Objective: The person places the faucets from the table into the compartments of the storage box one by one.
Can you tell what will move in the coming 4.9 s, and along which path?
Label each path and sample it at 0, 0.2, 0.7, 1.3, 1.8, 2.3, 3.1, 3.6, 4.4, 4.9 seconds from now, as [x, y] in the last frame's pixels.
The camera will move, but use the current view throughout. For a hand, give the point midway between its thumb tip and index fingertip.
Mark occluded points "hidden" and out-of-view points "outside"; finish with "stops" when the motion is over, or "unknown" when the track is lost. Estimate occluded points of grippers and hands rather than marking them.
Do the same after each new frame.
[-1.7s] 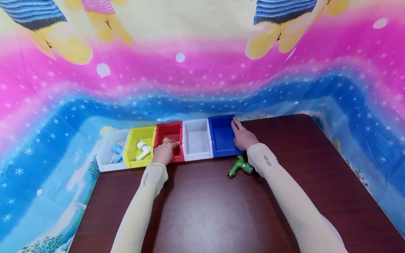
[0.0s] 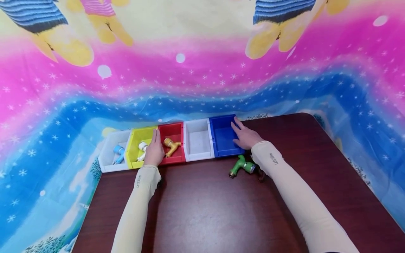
green faucet: [242, 164] [242, 164] [242, 164] [240, 166] [241, 168] [229, 156] [222, 138] [217, 128] [216, 129] [209, 133]
right hand: [234, 132] [235, 132] [245, 160] [245, 168] [241, 163] [230, 150] [223, 130] [221, 123] [212, 123] [206, 127]

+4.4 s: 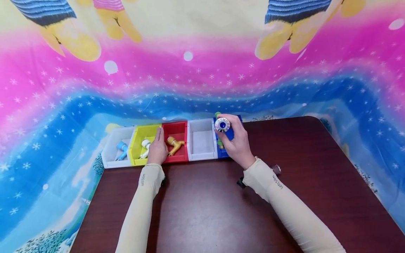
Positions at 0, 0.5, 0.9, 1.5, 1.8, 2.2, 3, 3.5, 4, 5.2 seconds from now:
green faucet: [221, 129] [215, 133] [208, 132] [204, 135] [201, 137] [199, 138] [197, 140] stops
right hand: [219, 123] [211, 127] [207, 128] [203, 130] [202, 133] [201, 135] [200, 136] [201, 137] [202, 138] [201, 140]

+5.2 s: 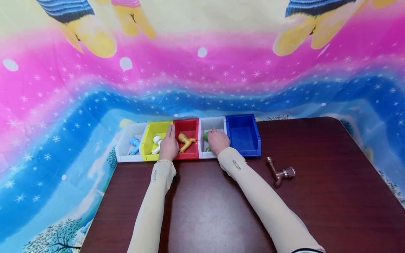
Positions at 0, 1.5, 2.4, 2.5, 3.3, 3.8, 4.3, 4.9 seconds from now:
right hand: [212, 138] [212, 141] [212, 141] [212, 142] [211, 137] [225, 126] [265, 147] [279, 169]

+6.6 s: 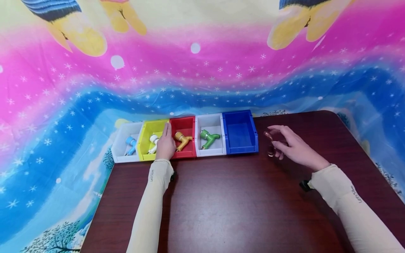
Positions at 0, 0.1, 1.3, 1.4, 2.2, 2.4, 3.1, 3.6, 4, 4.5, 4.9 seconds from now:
copper-brown faucet: [272, 144] [272, 143] [274, 128] [274, 128] [269, 130] [267, 126] [252, 119] [241, 117] [240, 120] [238, 123] [237, 126]
right hand: [273, 135] [277, 132] [269, 128] [268, 128] [269, 123] [269, 120] [254, 111] [244, 113] [242, 116] [241, 118] [236, 118]

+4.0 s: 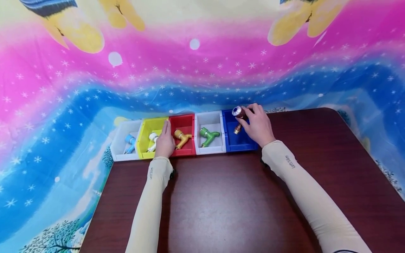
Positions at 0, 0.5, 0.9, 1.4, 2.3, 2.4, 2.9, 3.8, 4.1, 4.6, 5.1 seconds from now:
copper-brown faucet: [240, 118] [238, 121] [237, 124] [237, 128] [236, 130] [236, 130] [235, 131] stops
right hand: [242, 114] [241, 116] [236, 116] [235, 119] [233, 124] [233, 124] [232, 125] [233, 127] stops

